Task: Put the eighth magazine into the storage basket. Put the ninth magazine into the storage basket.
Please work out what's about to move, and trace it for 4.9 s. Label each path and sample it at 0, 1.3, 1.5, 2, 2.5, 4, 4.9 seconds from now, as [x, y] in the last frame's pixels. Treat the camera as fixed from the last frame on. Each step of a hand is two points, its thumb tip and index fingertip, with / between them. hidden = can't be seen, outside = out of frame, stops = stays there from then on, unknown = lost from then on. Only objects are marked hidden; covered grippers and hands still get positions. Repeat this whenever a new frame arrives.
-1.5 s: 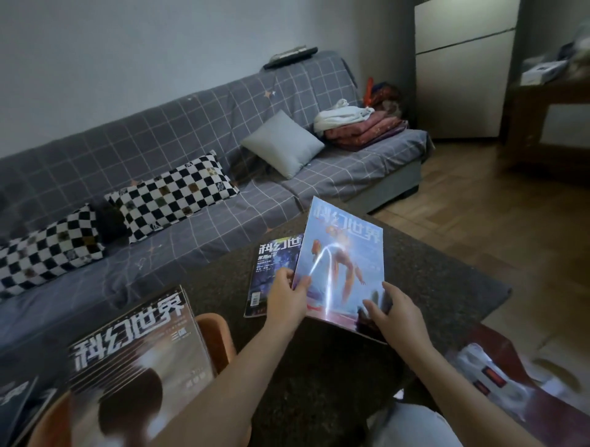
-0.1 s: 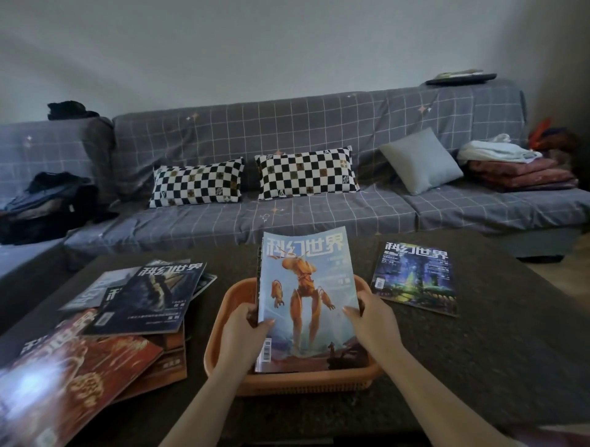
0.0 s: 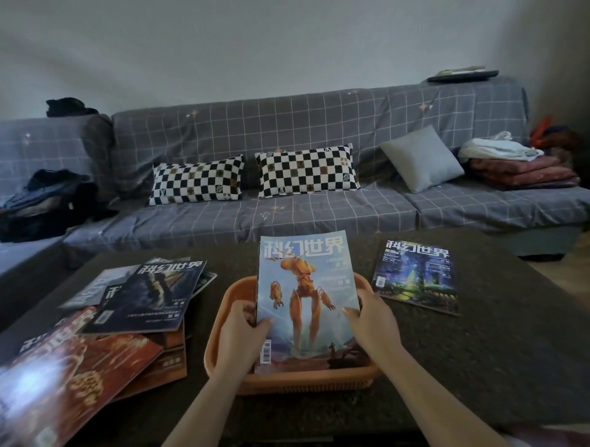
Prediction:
magazine with blue-green forest cover: [417, 275] [417, 275] [417, 275] [417, 275] [418, 273] [336, 273] [306, 303]
left hand: [270, 317]/[261, 312] [265, 305]/[253, 296] [280, 305]/[269, 289] [392, 269]/[391, 260] [401, 266]/[375, 257] [303, 282]/[293, 263] [270, 316]/[264, 292]
right hand: [342, 303]/[344, 290] [334, 307]/[346, 290] [342, 304]/[351, 286] [415, 280]/[422, 272] [437, 288]/[448, 286] [374, 284]/[374, 272] [341, 311]/[351, 296]

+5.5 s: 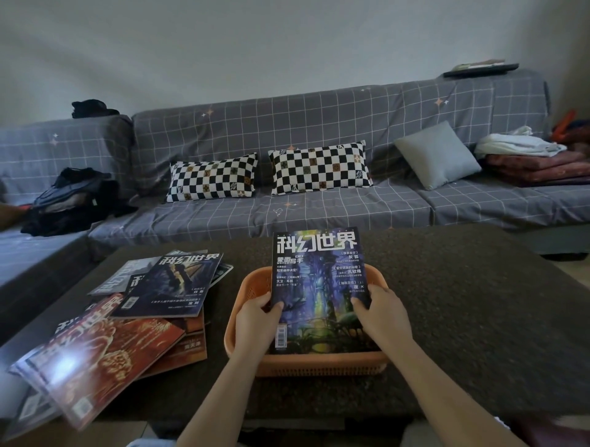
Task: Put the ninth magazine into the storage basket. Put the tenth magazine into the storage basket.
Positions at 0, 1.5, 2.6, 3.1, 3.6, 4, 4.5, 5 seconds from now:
magazine with blue-green forest cover: [320, 290] [331, 278] [331, 278] hidden hidden hidden hidden hidden
navy magazine with diagonal spacecraft: [172, 284] [187, 290] [245, 264] [321, 291] [321, 298] [322, 297] [315, 261] [318, 275]
stack of magazines: hidden [281, 268] hidden hidden hidden hidden [310, 194] [315, 209]
left hand: [279, 302]/[274, 289] [159, 284]/[157, 282] [192, 277]/[184, 269] [283, 297]/[280, 290] [291, 292]/[278, 284] [295, 281]/[288, 278] [289, 259]/[274, 244] [291, 248]/[276, 235]
right hand: [353, 294]/[358, 297] [194, 282]/[208, 273] [271, 277]/[277, 264] [349, 300]/[360, 267] [342, 290]/[353, 268] [341, 270]/[340, 268] [335, 249]/[342, 228] [336, 253]/[349, 232]

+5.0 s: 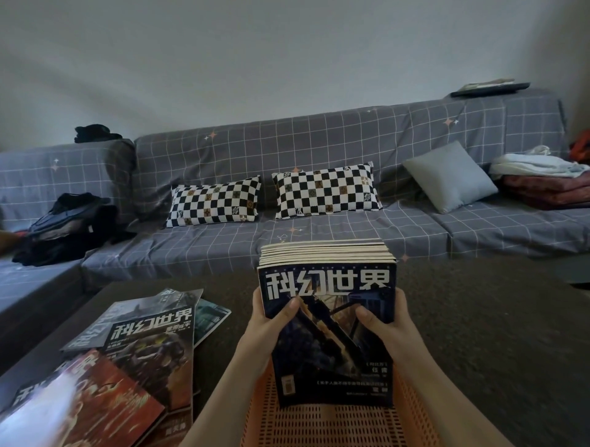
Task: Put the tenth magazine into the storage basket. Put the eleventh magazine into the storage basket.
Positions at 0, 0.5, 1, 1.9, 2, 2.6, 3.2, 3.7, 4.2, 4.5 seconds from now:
navy magazine with diagonal spacecraft: [332, 334] [327, 331] [326, 328] [325, 323] [326, 323] [324, 317] [339, 350] stops
red-orange illustrated magazine: [78, 410] [78, 410] [78, 410] [78, 410] [78, 410] [78, 410] [78, 410] [78, 410] [78, 410] [73, 435]
stack of magazines: [326, 253] [322, 253] [322, 249] [319, 243] [320, 242] [316, 243] [261, 323] stops
left hand: [299, 307]/[281, 284] [296, 305]/[273, 283] [299, 307]/[279, 288] [302, 315]/[272, 287] [303, 317]/[268, 285] [305, 370]/[284, 342] [281, 386]/[284, 370] [191, 393]/[193, 380] outside/[57, 445] outside
right hand: [357, 316]/[370, 283] [348, 316]/[369, 280] [344, 312]/[359, 282] [344, 317]/[368, 284] [344, 317]/[369, 284] [336, 360]/[364, 336] [330, 392]/[329, 381] [210, 398]/[212, 384] [114, 415]/[131, 392] [121, 417]/[155, 389]

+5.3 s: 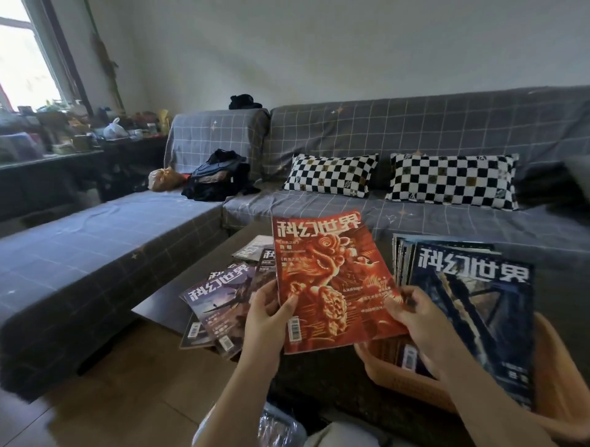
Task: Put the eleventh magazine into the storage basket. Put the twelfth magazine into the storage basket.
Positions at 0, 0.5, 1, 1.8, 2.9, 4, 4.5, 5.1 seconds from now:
red-orange illustrated magazine: [332, 281] [479, 307] [468, 322] [479, 322] [479, 322] hidden hidden hidden
brown magazine with armored mech: [265, 265] [265, 265] [265, 265] [265, 265] [293, 284] [481, 314] [475, 319] [475, 320]
stack of magazines: [402, 267] [402, 267] [402, 267] [402, 267] [402, 267] [402, 267] [402, 267] [412, 253]
left hand: [295, 295]/[282, 283] [426, 308]/[412, 284] [418, 320]/[403, 297] [333, 283]/[331, 275] [265, 293]/[261, 294] [427, 335]/[416, 320] [428, 330]/[404, 305] [442, 294]/[417, 292]
right hand: [380, 299]/[385, 292] [528, 354]/[548, 332] [509, 362]/[523, 327] [370, 292]/[372, 277] [324, 292]/[327, 290] [503, 357]/[540, 323] [495, 339]/[517, 309] [496, 295]/[493, 293]

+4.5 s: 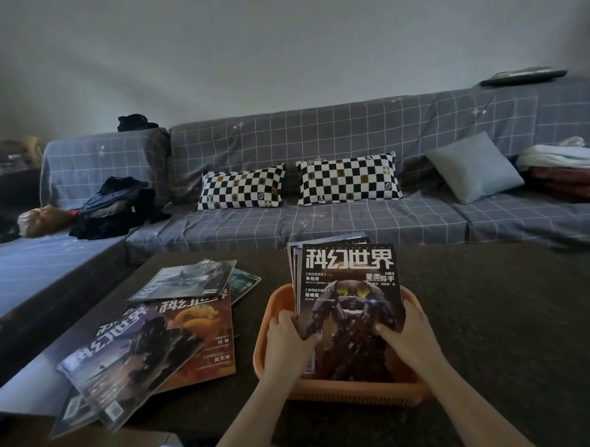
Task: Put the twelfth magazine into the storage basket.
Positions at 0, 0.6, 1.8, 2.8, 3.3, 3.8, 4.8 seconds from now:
brown magazine with armored mech: [350, 312] [352, 315] [349, 292] [347, 297] [347, 295] [347, 294] [347, 290]
stack of magazines: [295, 267] [296, 262] [345, 223] [345, 232] [344, 231] [345, 227] [344, 220]
left hand: [319, 331]/[298, 312] [327, 293]/[314, 294] [325, 265]/[297, 244] [322, 262]/[302, 245] [326, 270]/[307, 248] [328, 280]/[302, 257] [329, 283]/[279, 253]
right hand: [371, 323]/[385, 291] [368, 283]/[367, 281] [370, 263]/[375, 243] [368, 272]/[375, 244] [365, 274]/[374, 248] [364, 285]/[375, 254] [363, 283]/[395, 250]

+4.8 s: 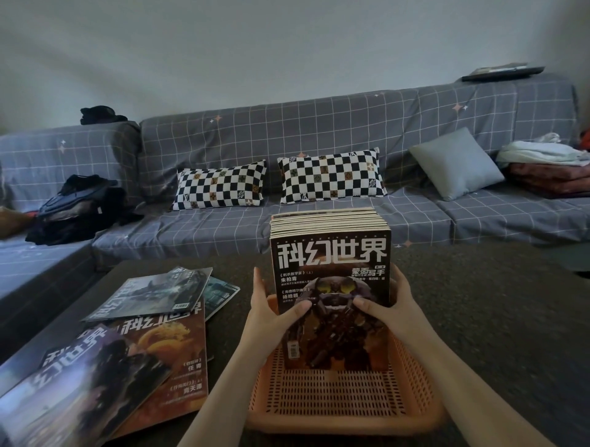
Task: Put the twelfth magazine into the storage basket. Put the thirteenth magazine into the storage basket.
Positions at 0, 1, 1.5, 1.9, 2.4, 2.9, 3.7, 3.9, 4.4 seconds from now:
purple magazine with spiked statue head: [83, 387] [83, 387] [83, 387] [83, 387] [92, 394] [87, 384] [307, 283] [335, 286] [333, 306]
stack of magazines: [329, 223] [344, 211] stops
left hand: [314, 303]/[257, 265] [253, 352]/[248, 339] [128, 390]/[133, 381] [76, 428]/[84, 418] outside/[27, 436] outside [250, 351]/[242, 320] [284, 336]/[278, 313] [287, 333]/[285, 336]
right hand: [353, 301]/[386, 259] [293, 363]/[297, 350] [165, 378]/[169, 366] [136, 385]/[150, 371] [147, 379]/[170, 364] [152, 389]/[161, 371] [343, 325]/[344, 292] [372, 330]/[369, 305] [376, 326]/[381, 301]

